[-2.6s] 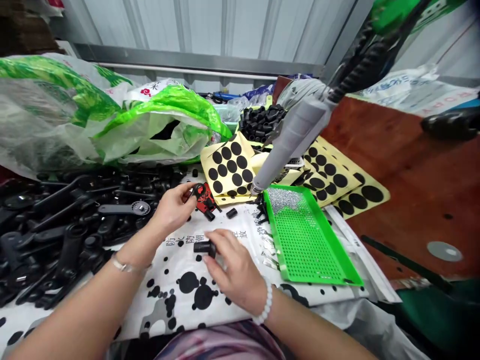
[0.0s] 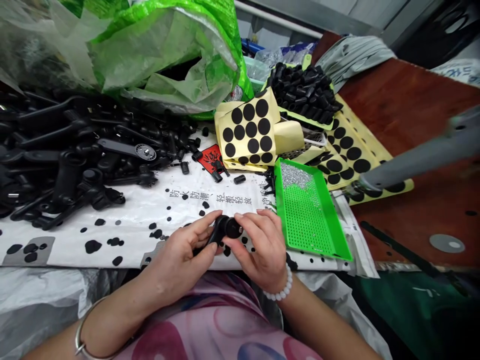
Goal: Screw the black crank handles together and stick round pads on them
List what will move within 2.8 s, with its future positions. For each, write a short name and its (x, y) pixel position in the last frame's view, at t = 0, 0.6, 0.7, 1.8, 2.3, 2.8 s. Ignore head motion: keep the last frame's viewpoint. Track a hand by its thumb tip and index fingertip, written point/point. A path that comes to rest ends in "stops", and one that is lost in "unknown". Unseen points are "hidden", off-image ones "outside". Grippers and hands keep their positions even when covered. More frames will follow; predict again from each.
grey electric screwdriver: (424, 158) (424, 158) (424, 158) (424, 158) (429, 126) (434, 97)
black crank arm with ring end: (214, 236) (215, 239) (214, 245) (219, 241) (217, 242) (225, 241)
left hand: (221, 242)/(223, 211) (223, 246)/(225, 216) (225, 247)/(227, 217) (223, 228)/(229, 215) (222, 220)/(230, 220) (237, 230)/(233, 222)
right hand: (229, 238)/(234, 219) (237, 240)/(224, 227) (233, 244)/(225, 224) unknown

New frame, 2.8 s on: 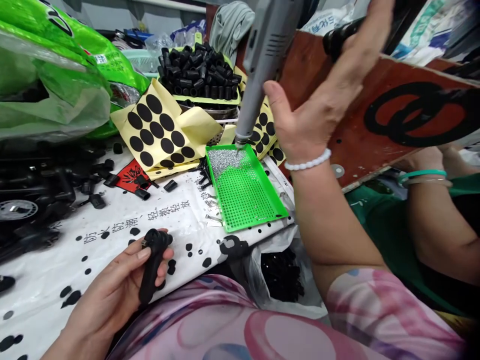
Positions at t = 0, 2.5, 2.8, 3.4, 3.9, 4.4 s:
grey electric screwdriver: (264, 55) (316, 166) (348, 146) (230, 179) (215, 180) (224, 184)
black crank arm with ring end: (151, 268) hidden (155, 268) (167, 265) stops
black flanged crank shaft: (163, 239) hidden (169, 240) (179, 244) stops
right hand: (271, 86)/(362, 11) (268, 177)/(276, 165) (286, 165)/(288, 147) (175, 200)/(181, 166) (159, 211)/(165, 175) (144, 222)/(148, 204)

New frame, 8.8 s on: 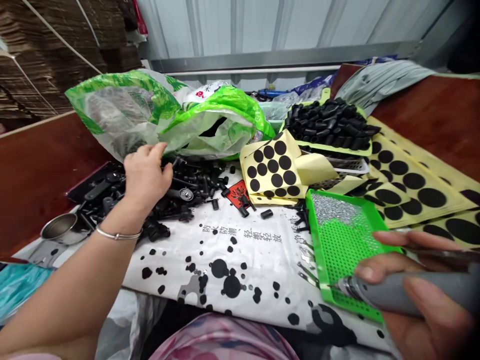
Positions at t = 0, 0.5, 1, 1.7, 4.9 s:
black flanged crank shaft: (157, 231) (158, 230) (214, 263) (242, 272) hidden
left hand: (172, 163)/(168, 145) (161, 236)/(156, 223) (215, 270)/(213, 248) (230, 285)/(237, 260) unknown

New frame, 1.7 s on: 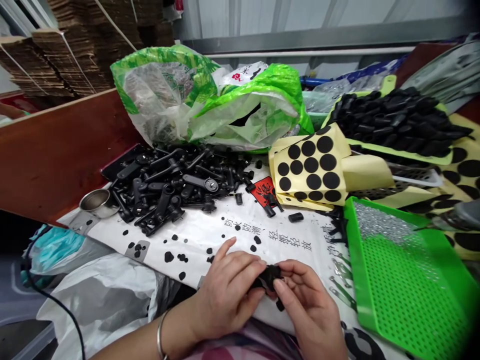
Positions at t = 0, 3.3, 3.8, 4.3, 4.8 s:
black flanged crank shaft: (270, 277) hidden hidden hidden (303, 266)
black crank arm with ring end: hidden hidden hidden (263, 222) (260, 255)
clear woven bag with green print: (159, 95) hidden hidden (209, 105) (209, 105)

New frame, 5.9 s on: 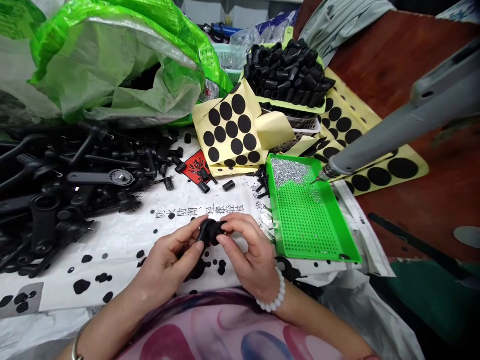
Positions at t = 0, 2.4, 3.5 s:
grey electric screwdriver: (409, 118) (448, 111) outside
black crank arm with ring end: (203, 240) (198, 245) (221, 250)
left hand: (205, 242)/(208, 217) (200, 233)/(208, 217) (212, 244)/(217, 219)
right hand: (224, 238)/(223, 231) (370, 121)/(428, 68) unknown

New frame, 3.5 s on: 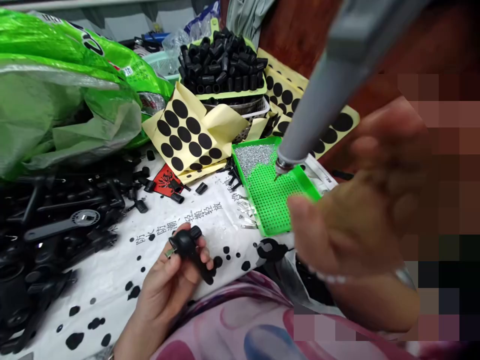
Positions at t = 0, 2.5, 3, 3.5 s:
grey electric screwdriver: (334, 80) (414, 154) (416, 159) outside
right hand: (271, 201)/(401, 106) (329, 177)/(337, 162) (331, 178)/(339, 163) (357, 164)/(360, 143)

